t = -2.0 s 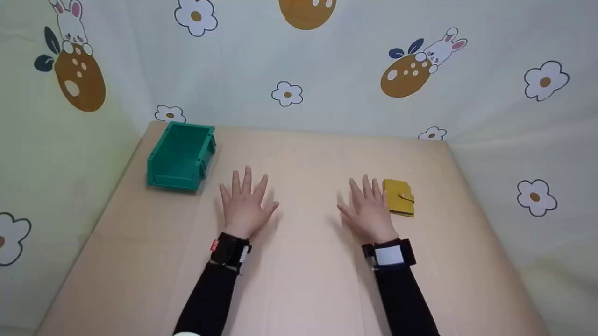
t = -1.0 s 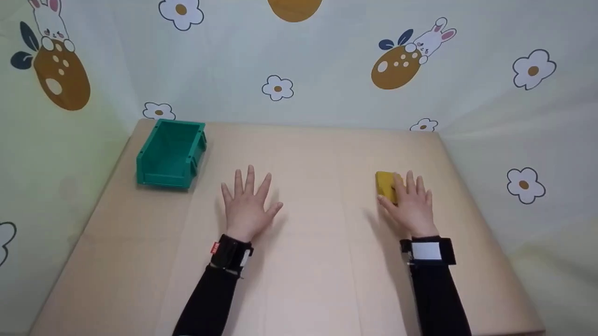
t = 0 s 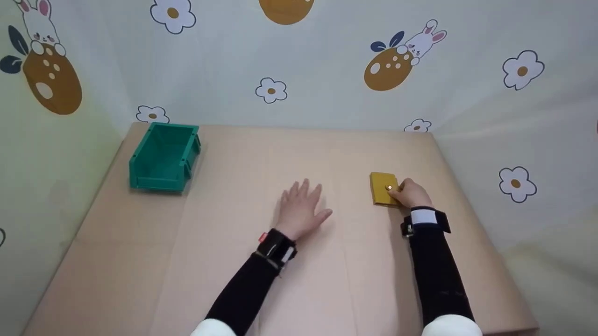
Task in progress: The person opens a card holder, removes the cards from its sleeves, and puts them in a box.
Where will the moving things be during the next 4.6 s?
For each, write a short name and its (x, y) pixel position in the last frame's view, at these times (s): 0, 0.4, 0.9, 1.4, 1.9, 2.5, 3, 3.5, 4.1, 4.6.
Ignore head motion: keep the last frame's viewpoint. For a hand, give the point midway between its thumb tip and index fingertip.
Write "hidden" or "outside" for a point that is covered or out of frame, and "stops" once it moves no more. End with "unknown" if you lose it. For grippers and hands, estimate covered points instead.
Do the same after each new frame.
yellow card holder: (384, 189) (385, 192) (377, 197) (338, 191) (291, 201) stops
left hand: (322, 200) (364, 207) (359, 203) (322, 195) (275, 204) (272, 213) (276, 216) (274, 214) stops
right hand: (392, 195) (391, 198) (382, 204) (346, 198) (301, 206) (299, 206) (292, 205) (292, 205) (293, 201) (306, 198)

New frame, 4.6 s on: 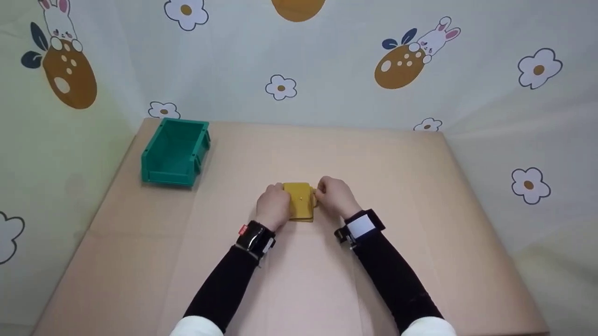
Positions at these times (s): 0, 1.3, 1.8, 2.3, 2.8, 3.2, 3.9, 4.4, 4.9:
left hand: (281, 209) (297, 206) (286, 202) (257, 210) (256, 210) (256, 210) (276, 207) (284, 208) (282, 205)
right hand: (314, 195) (320, 190) (324, 191) (334, 201) (334, 201) (305, 202) (302, 209) stops

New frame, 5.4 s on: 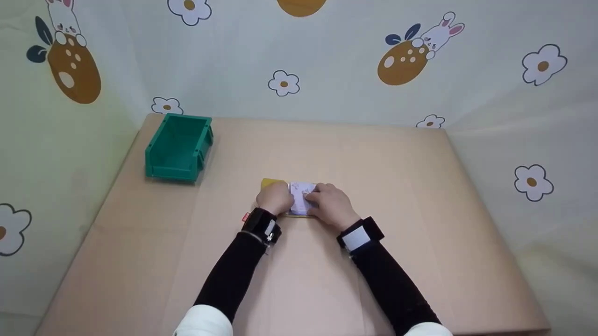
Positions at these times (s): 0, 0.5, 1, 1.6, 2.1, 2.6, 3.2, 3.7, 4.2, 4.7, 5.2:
white patterned card: (299, 198) (284, 197) (277, 196) (298, 188) (299, 182) (248, 165) (186, 154) (175, 145) (182, 159) stops
left hand: (283, 201) (266, 202) (260, 200) (281, 193) (283, 189) (235, 174) (171, 164) (157, 153) (163, 156) (183, 145) (264, 180)
right hand: (303, 207) (303, 207) (303, 207) (306, 192) (306, 187) (324, 177) (337, 172) unknown

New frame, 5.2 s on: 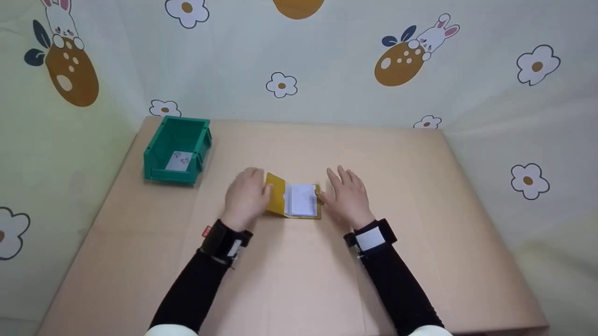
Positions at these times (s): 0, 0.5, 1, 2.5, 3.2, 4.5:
left hand: (263, 182) (296, 204) (291, 206) (287, 199) (272, 208) (284, 206)
right hand: (321, 184) (307, 196) (311, 201) (309, 205) stops

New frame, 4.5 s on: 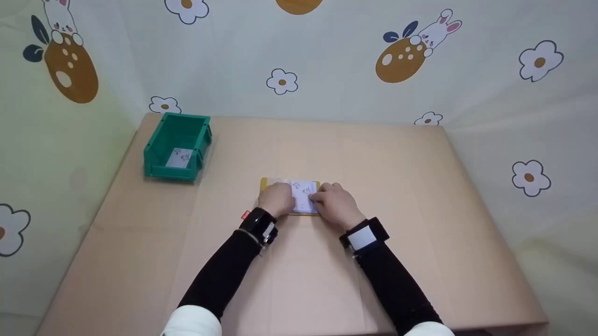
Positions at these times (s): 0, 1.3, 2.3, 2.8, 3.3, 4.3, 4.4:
white patterned card: (301, 196) (297, 195) (287, 183) (270, 176) (179, 153) (185, 147) (185, 147)
left hand: (284, 203) (278, 202) (268, 192) (252, 185) (162, 163) (156, 155) (166, 156)
right hand: (309, 202) (310, 203) (312, 193) (324, 181) (331, 184) (331, 186) unknown

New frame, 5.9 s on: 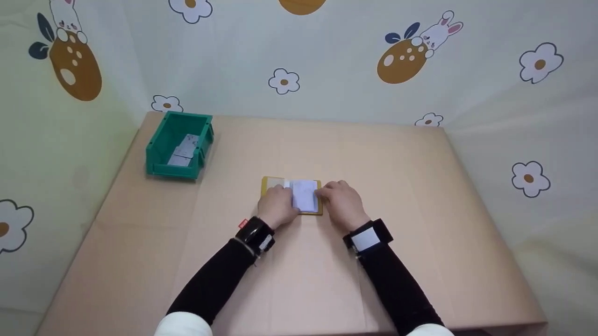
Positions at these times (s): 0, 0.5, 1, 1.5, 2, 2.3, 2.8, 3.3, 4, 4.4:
white patterned card: hidden (304, 195) (304, 195) (304, 195) (304, 195) (304, 195) (303, 195) (290, 194) (285, 188) (291, 187)
left hand: (289, 209) (290, 209) (272, 190) (276, 209) (282, 204) (285, 206) (288, 204) (274, 203) (269, 198) (275, 198)

